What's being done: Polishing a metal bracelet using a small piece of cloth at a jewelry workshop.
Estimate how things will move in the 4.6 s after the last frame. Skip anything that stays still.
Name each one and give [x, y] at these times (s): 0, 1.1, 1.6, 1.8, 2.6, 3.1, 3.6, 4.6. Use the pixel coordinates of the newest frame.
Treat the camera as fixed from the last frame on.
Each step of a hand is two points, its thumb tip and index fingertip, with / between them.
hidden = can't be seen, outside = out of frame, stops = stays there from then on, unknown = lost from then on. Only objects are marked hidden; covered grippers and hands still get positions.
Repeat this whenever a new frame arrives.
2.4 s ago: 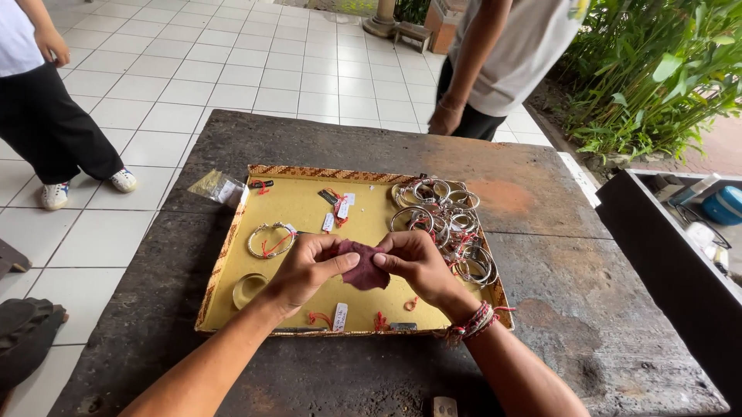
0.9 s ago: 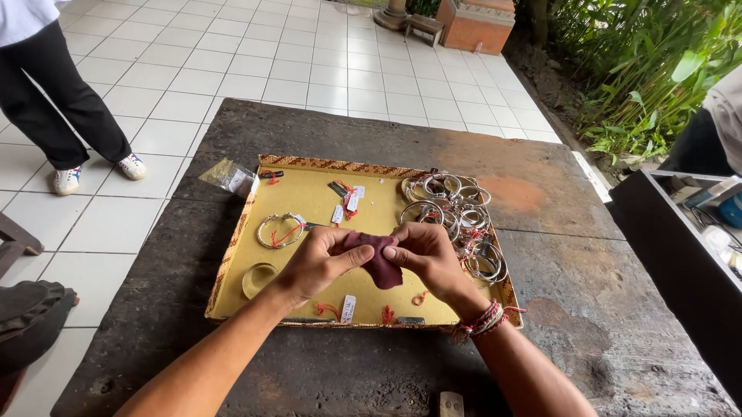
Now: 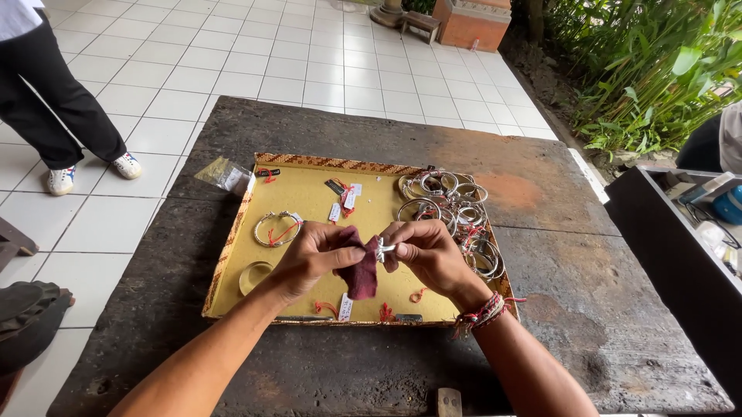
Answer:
maroon polishing cloth: [361, 265] [347, 245] [350, 254] [356, 250] [348, 255] stops
silver bracelet with flower ornament: [383, 249] [385, 233] [379, 242] [387, 237] [382, 243] [380, 240] [380, 238] [380, 247]
left hand: [366, 252]/[358, 264] [364, 242]/[360, 258] [367, 243]/[364, 255] [369, 253]/[363, 264] [368, 245]/[358, 260] [365, 237]/[365, 252] stops
right hand: [393, 247]/[388, 250] [398, 232]/[392, 234] [380, 253]/[374, 222] [396, 239]/[385, 225] [386, 250]/[381, 236] [385, 248]/[384, 235] [386, 248]/[381, 237] [383, 258]/[384, 246]

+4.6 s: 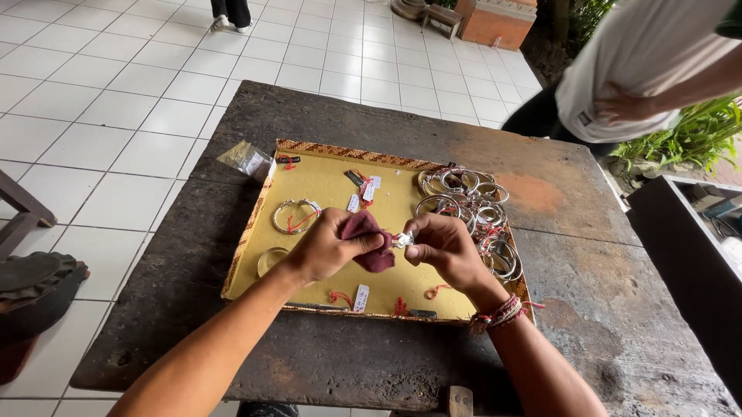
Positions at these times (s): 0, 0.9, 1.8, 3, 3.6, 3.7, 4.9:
maroon polishing cloth: [369, 241] [367, 252] [383, 230] [377, 242] [374, 243] [375, 243] [394, 238]
left hand: [387, 235]/[385, 246] [391, 255]/[382, 265] [395, 243]/[372, 248] [392, 239]/[395, 249] [395, 244]/[394, 257] [399, 249]/[395, 258] [396, 243]/[380, 258]
right hand: [403, 252]/[405, 240] [390, 260]/[390, 248] [396, 264]/[379, 250] [417, 228]/[405, 236] [417, 237]/[410, 237] [413, 240]/[407, 240] [408, 229]/[412, 234]

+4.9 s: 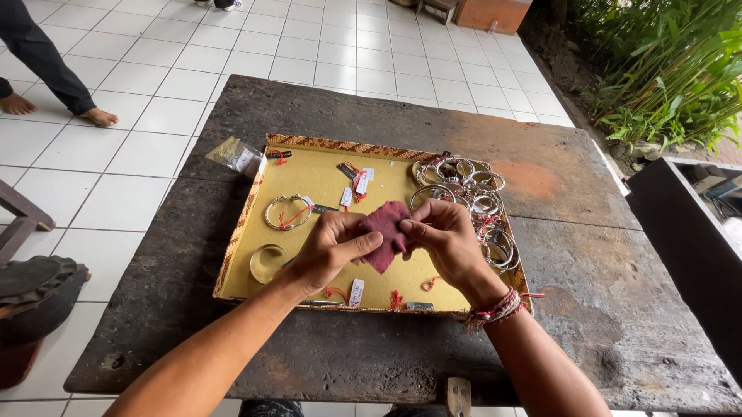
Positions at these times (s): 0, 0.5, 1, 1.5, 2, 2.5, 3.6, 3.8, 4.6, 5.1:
maroon polishing cloth: [386, 232] [391, 270] [400, 273] [396, 271] [386, 264] [394, 268] [390, 257] [388, 262] [394, 250] [388, 257]
left hand: [388, 237]/[372, 253] [383, 243]/[370, 258] [396, 258]/[387, 274] [401, 267]/[384, 275] [410, 267]/[377, 274] [387, 252]/[376, 266] [385, 248]/[380, 267] [392, 253]/[376, 269] [386, 241]/[379, 257] [388, 238]/[385, 248]
right hand: [400, 222]/[405, 227] [395, 249]/[390, 259] [398, 263]/[402, 273] [390, 268]/[393, 276] [384, 266]/[382, 269] [398, 256]/[398, 263] [400, 247]/[396, 256] [384, 266]/[385, 268] [402, 238]/[395, 242] [384, 253]/[385, 252]

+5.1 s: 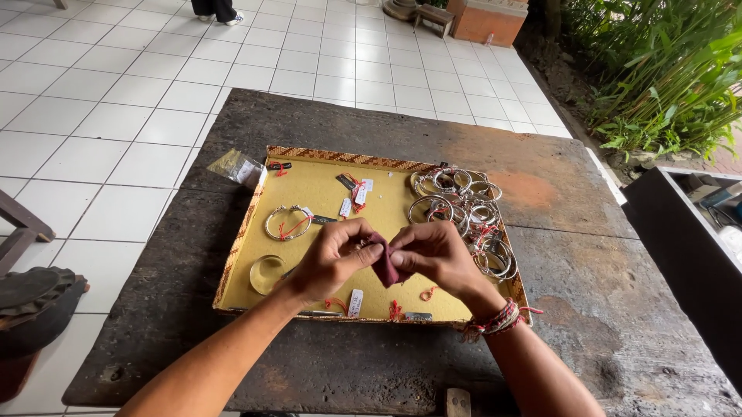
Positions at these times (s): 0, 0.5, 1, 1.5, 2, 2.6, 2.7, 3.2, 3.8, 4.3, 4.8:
maroon polishing cloth: [386, 265] [394, 261] [392, 264] [402, 271] [400, 269] [396, 268] [394, 269] [397, 262] [401, 271] stops
left hand: [385, 246]/[383, 257] [384, 244]/[383, 262] [385, 252]/[391, 266] [392, 262]/[392, 274] [388, 254]/[383, 267] [379, 250]/[383, 271] [390, 251]/[394, 275] [378, 243]/[390, 257] [373, 248]/[373, 260] [380, 255]/[372, 269] [385, 256]/[377, 272]
right hand: [383, 262]/[383, 261] [407, 240]/[395, 249] [399, 257]/[397, 256] [395, 264]/[393, 267] [405, 251]/[398, 253] [403, 257]/[404, 260] [397, 260]/[402, 264] [405, 253]/[401, 268] [403, 262]/[401, 281] [401, 267]/[405, 284] [399, 257]/[401, 281]

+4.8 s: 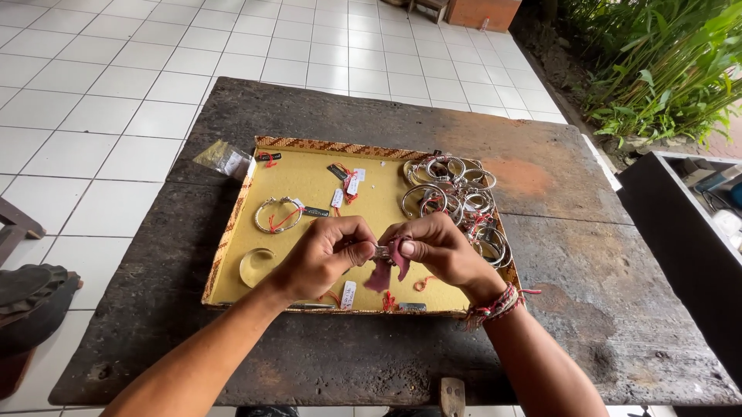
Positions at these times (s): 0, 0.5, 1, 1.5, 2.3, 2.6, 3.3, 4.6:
maroon polishing cloth: [390, 265] [385, 263] [391, 257] [389, 265] [391, 252] [391, 245] [398, 256] [391, 255]
left hand: [376, 247]/[367, 264] [369, 236]/[364, 252] [376, 241]/[368, 257] [375, 241]/[369, 257] [376, 237]/[375, 253] [360, 231]/[364, 242] [363, 237]/[366, 248] [368, 240]/[363, 253]
right hand: [389, 248]/[392, 273] [388, 250]/[391, 264] [385, 250]/[398, 264] [387, 249]/[395, 261] [380, 247]/[397, 270] [401, 236]/[402, 253] [402, 259]/[406, 262] [396, 243]/[406, 256]

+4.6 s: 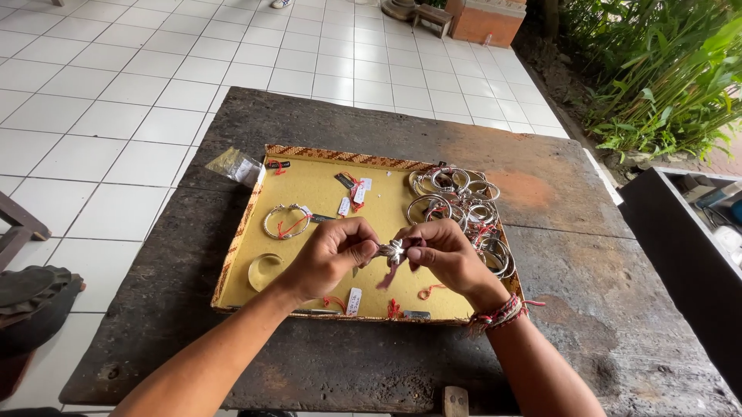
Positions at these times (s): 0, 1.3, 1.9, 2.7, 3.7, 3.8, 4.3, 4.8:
maroon polishing cloth: [398, 262] [394, 254] [393, 248] [396, 243] [405, 260] [408, 259] [409, 242] [418, 206]
silver bracelet with flower ornament: [392, 251] [381, 252] hidden hidden [387, 242] [386, 238] [395, 243] [391, 223]
left hand: [376, 247]/[370, 260] [384, 244]/[381, 258] [382, 241]/[378, 254] [390, 248]/[384, 260] [368, 231]/[376, 234] [368, 227]/[376, 233] [387, 250]/[390, 247] [380, 238]/[382, 249]
right hand: [403, 251]/[413, 264] [389, 258]/[395, 264] [382, 259]/[388, 258] [383, 245]/[386, 259] [412, 244]/[404, 252] [412, 244]/[403, 253] [401, 236]/[405, 252] [427, 196]/[416, 207]

